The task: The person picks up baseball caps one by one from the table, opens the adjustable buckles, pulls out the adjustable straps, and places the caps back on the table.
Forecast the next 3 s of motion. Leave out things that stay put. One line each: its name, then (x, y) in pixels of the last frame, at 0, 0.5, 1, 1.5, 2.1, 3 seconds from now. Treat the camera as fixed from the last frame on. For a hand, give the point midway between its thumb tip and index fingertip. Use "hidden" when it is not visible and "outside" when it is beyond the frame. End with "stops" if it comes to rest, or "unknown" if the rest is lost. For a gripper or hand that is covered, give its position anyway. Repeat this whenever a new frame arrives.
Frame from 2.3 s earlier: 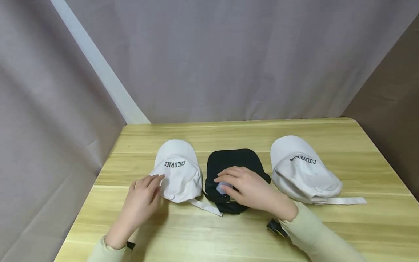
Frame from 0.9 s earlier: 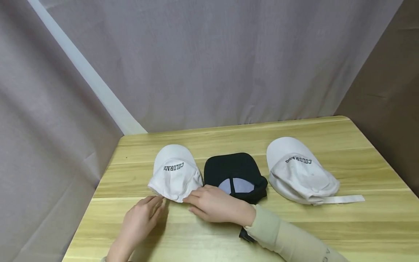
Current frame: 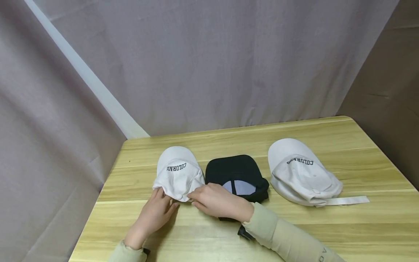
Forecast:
white baseball cap with COLORADO lettering: (179, 174) (178, 175) (176, 179) (167, 164) (165, 163) (172, 185)
left hand: (183, 200) (184, 201) (182, 206) (167, 179) (164, 180) (148, 186)
right hand: (197, 199) (196, 195) (196, 195) (186, 174) (187, 168) (199, 164)

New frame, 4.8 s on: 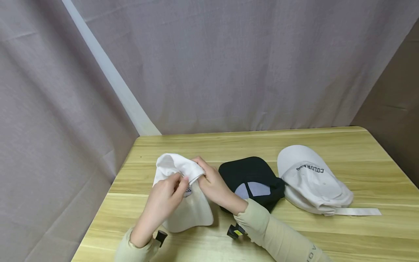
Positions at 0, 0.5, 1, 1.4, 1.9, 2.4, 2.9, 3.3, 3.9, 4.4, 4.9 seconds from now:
white baseball cap with COLORADO lettering: (184, 192) (181, 189) (181, 189) (181, 189) (180, 190) (180, 196) (182, 197) (182, 206) (188, 204) (192, 206) (192, 208)
left hand: (190, 184) (174, 182) (178, 183) (181, 191) (169, 187) (159, 187) (161, 188) (156, 192) (161, 196) (164, 195) (161, 194)
right hand: (197, 166) (200, 165) (202, 167) (202, 167) (204, 167) (204, 169) (203, 169) (205, 171) (206, 170) (204, 170) (202, 173)

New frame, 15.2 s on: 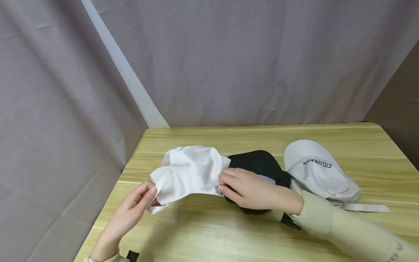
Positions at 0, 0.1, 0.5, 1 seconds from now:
white baseball cap with COLORADO lettering: (189, 173) (191, 179) (192, 185) (188, 162)
left hand: (163, 193) (170, 198) (178, 201) (171, 180)
right hand: (229, 189) (230, 195) (227, 203) (214, 178)

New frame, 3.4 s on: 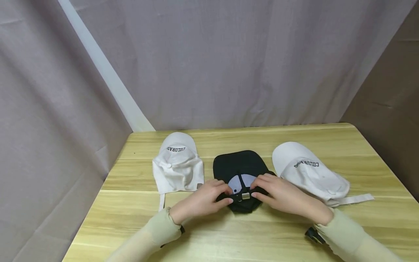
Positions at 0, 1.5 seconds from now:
left hand: (239, 197) (230, 167)
right hand: (258, 191) (248, 164)

